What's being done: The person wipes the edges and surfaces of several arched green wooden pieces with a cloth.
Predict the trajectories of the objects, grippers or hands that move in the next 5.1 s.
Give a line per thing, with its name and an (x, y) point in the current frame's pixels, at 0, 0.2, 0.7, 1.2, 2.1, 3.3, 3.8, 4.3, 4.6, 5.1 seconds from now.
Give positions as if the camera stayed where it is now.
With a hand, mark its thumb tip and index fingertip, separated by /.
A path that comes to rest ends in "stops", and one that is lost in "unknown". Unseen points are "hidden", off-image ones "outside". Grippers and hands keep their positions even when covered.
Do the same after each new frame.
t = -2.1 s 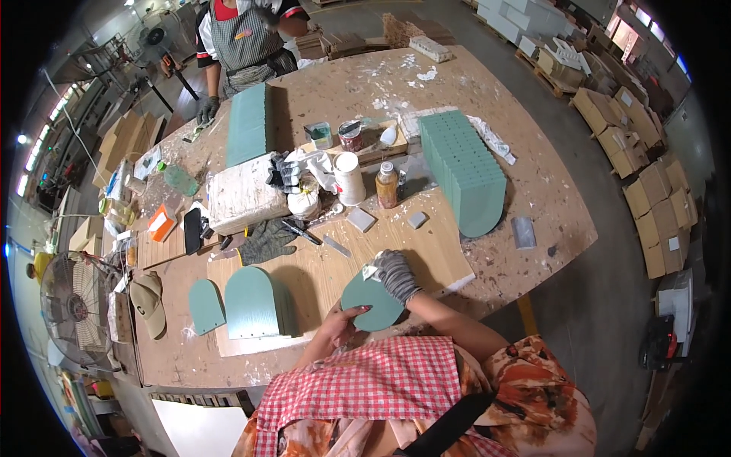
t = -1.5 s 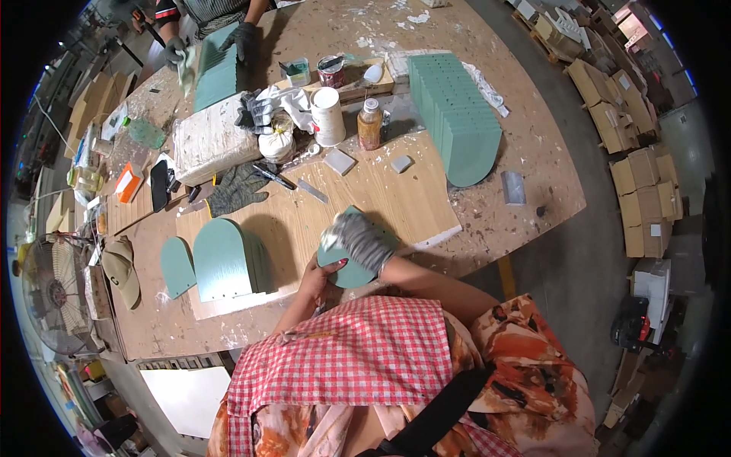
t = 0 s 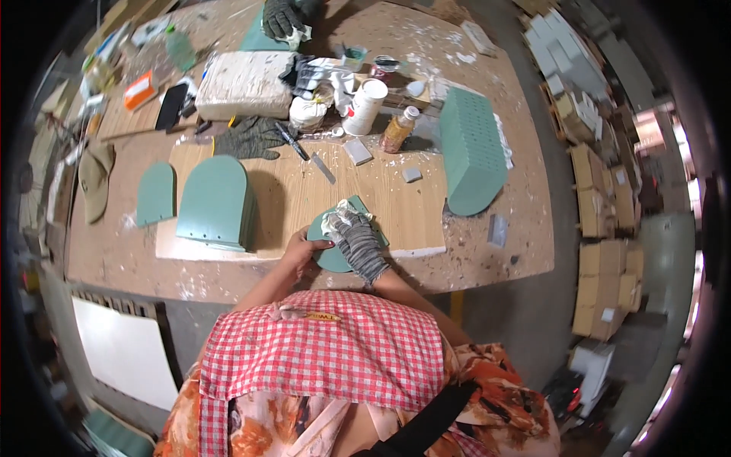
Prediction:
arched green wooden piece: (340, 238) (350, 236) (344, 237) (345, 236) (351, 235) (336, 231) (319, 224) (341, 234) (338, 250) (334, 239)
white wiping cloth: (338, 219) (361, 221) (319, 221) (345, 191) (307, 229) (370, 212) (361, 224) (340, 193) (319, 216) (351, 207)
left hand: (330, 246)/(327, 232) (337, 255)/(333, 238) (336, 252)/(322, 234) (335, 253)/(323, 234) (339, 254)/(329, 238) (323, 244)/(326, 237) (313, 244)/(313, 230) (332, 250)/(333, 233) (330, 255)/(329, 240) (321, 256)/(322, 235)
right hand: (335, 234)/(332, 219) (360, 235)/(354, 221) (334, 223)/(324, 211) (349, 198)/(342, 187) (318, 223)/(311, 220) (373, 217)/(367, 213) (370, 232)/(364, 220) (347, 198)/(339, 188) (332, 220)/(322, 209) (353, 200)/(350, 192)

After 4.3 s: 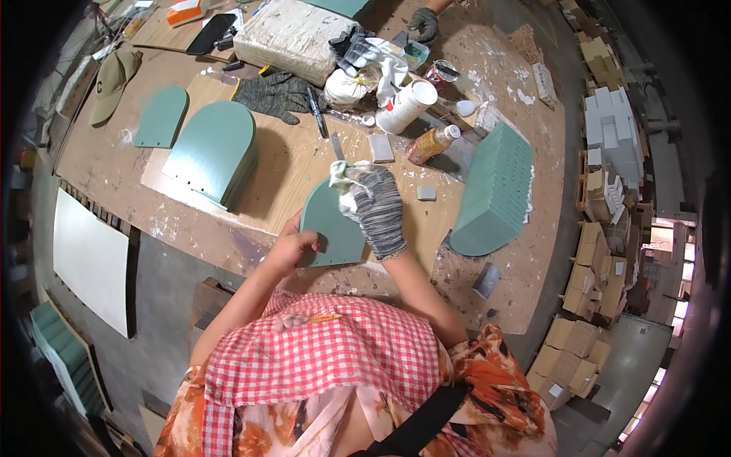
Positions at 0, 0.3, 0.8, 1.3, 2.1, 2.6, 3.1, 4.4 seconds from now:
arched green wooden piece: (331, 225) (322, 239) (322, 227) (324, 221) (321, 210) (325, 212) (326, 195) (340, 195)
white wiping cloth: (347, 183) (316, 199) (353, 201) (403, 182) (273, 218) (275, 209) (350, 152) (405, 209)
left hand: (316, 238)/(324, 221) (312, 242)/(318, 225) (303, 240)/(312, 218) (293, 232)/(306, 212) (302, 239)/(297, 219) (300, 241)/(297, 223) (285, 194)/(303, 188) (270, 160)/(321, 165)
right hand: (352, 191)/(348, 177) (328, 208)/(322, 193) (358, 195)/(358, 185) (411, 182)/(408, 171) (287, 218)/(280, 206) (288, 210)/(283, 194) (362, 156)/(358, 140) (402, 210)/(398, 195)

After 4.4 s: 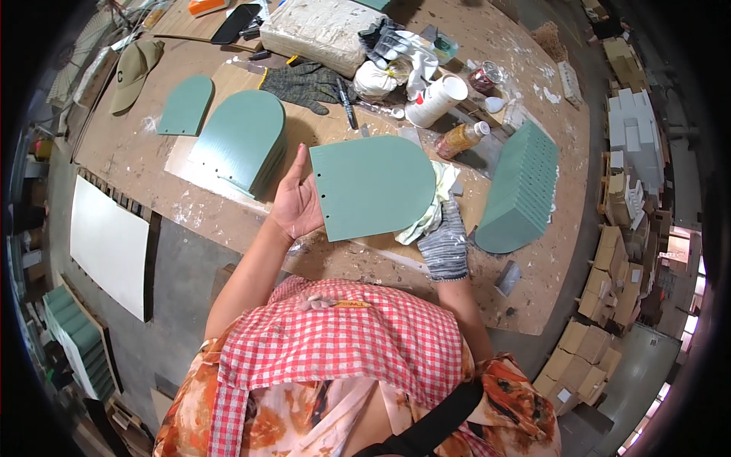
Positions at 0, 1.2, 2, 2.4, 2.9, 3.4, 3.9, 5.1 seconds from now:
arched green wooden piece: (371, 187) (357, 203) (339, 215) (356, 203) (350, 195) (337, 195) (351, 197) (350, 190)
white wiping cloth: (434, 203) (392, 177) (368, 201) (470, 112) (498, 116) (533, 144) (463, 130) (323, 186)
bottle of amber liquid: (460, 139) (460, 139) (460, 139) (456, 141) (466, 135) (487, 133) (446, 128) (447, 129)
left hand: (302, 149)/(354, 157) (339, 223)/(351, 201) (344, 220)/(339, 215) (340, 214)/(338, 210) (330, 209)/(320, 201) (322, 211)/(314, 205) (340, 210)/(341, 207) (332, 215)/(333, 200)
right hand: (432, 205)/(428, 189) (391, 189)/(392, 166) (393, 209)/(398, 188) (478, 115)/(478, 105) (492, 124)/(493, 117) (528, 145)/(528, 137) (459, 145)/(465, 133) (339, 199)/(329, 173)

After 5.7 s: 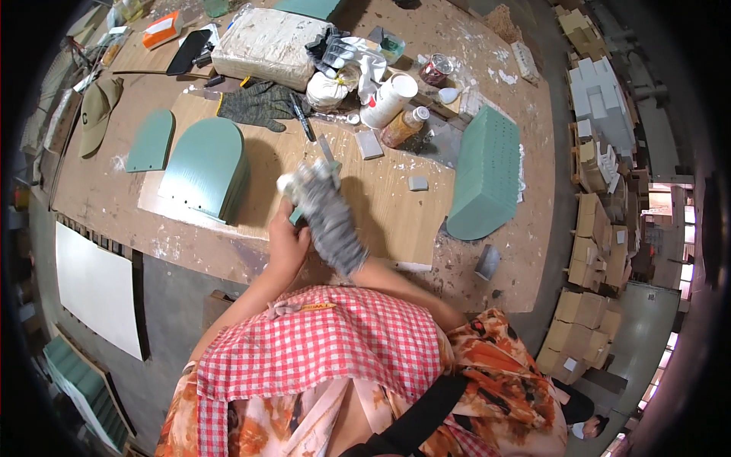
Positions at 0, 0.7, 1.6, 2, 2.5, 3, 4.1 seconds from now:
arched green wooden piece: (314, 194) (315, 204) (317, 192) (308, 195) (295, 209) (303, 207) (319, 86)
white wiping cloth: (297, 183) (337, 160) (281, 209) (266, 215) (300, 186) (307, 187) (336, 223)
left hand: (304, 224)/(304, 207) (304, 225)/(303, 219) (293, 216)/(294, 201) (289, 224)/(286, 209) (284, 227)/(280, 220) (293, 227)/(287, 215) (276, 98)/(292, 89)
right hand: (314, 196)/(304, 175) (345, 168)/(338, 162) (287, 218)/(278, 195) (284, 221)/(270, 197) (306, 200)/(300, 181) (325, 200)/(319, 186) (350, 226)/(338, 217)

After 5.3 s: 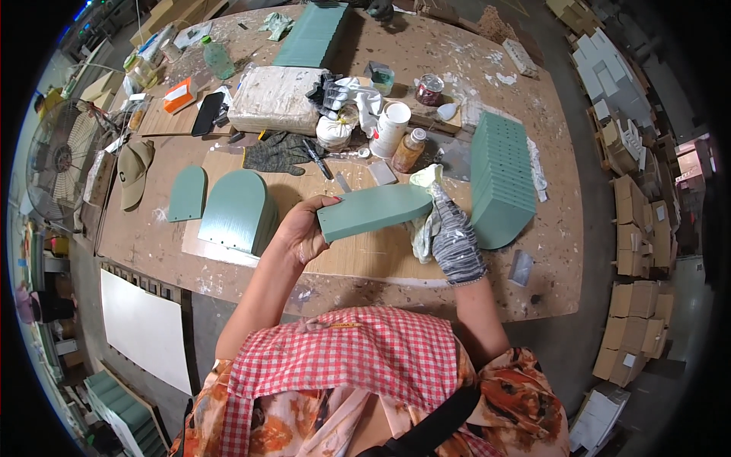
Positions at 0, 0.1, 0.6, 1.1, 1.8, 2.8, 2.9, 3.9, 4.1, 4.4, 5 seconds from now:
arched green wooden piece: (375, 210) (375, 210) (357, 232) (356, 234) (328, 227) (335, 221) (323, 226) (326, 221) (318, 223) (319, 223) (325, 223)
white wiping cloth: (426, 211) (424, 210) (379, 214) (375, 236) (404, 222) stops
thin metal scraper blade: (343, 183) (343, 183) (343, 183) (343, 183) (343, 183) (349, 178) (335, 182) (355, 178) (355, 183) (330, 225) (323, 221)
left hand: (334, 197)/(344, 201) (334, 200)/(344, 204) (340, 229)/(359, 234) (338, 236)/(323, 231) (330, 255)/(319, 219) (331, 251)/(316, 217) (330, 251)/(316, 218) (329, 247)/(317, 206) (325, 249)/(309, 209) (326, 250)/(311, 210) (332, 250)/(316, 211)
right hand: (438, 196)/(424, 192) (437, 199)/(423, 195) (392, 227)/(395, 197) (373, 246)/(375, 234) (353, 200)/(359, 183) (342, 182)/(350, 183) (340, 183)/(348, 183) (353, 184)/(362, 185) (359, 193)/(360, 192) (342, 236)/(341, 223) (335, 243)/(332, 231)

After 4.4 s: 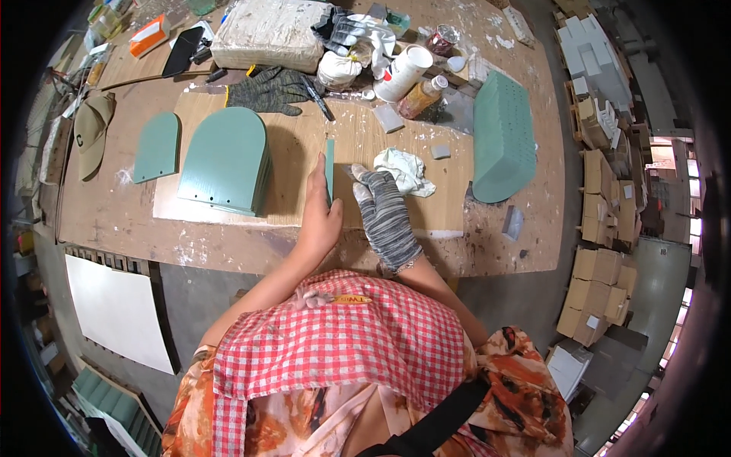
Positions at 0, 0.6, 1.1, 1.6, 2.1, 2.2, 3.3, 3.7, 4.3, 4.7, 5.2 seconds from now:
thin metal scraper blade: (351, 173) (338, 167) (339, 164) (340, 166) (343, 168) (342, 164) (342, 162) (345, 167) (377, 140) (397, 107) (353, 133)
right hand: (362, 185)/(360, 170) (351, 192)/(347, 179) (352, 190)/(349, 173) (351, 193)/(348, 177) (351, 195)/(348, 176) (351, 192)/(347, 173) (350, 188)/(344, 170) (352, 190)/(348, 172) (378, 159)/(378, 143) (387, 128)/(378, 115) (350, 144)/(342, 128)

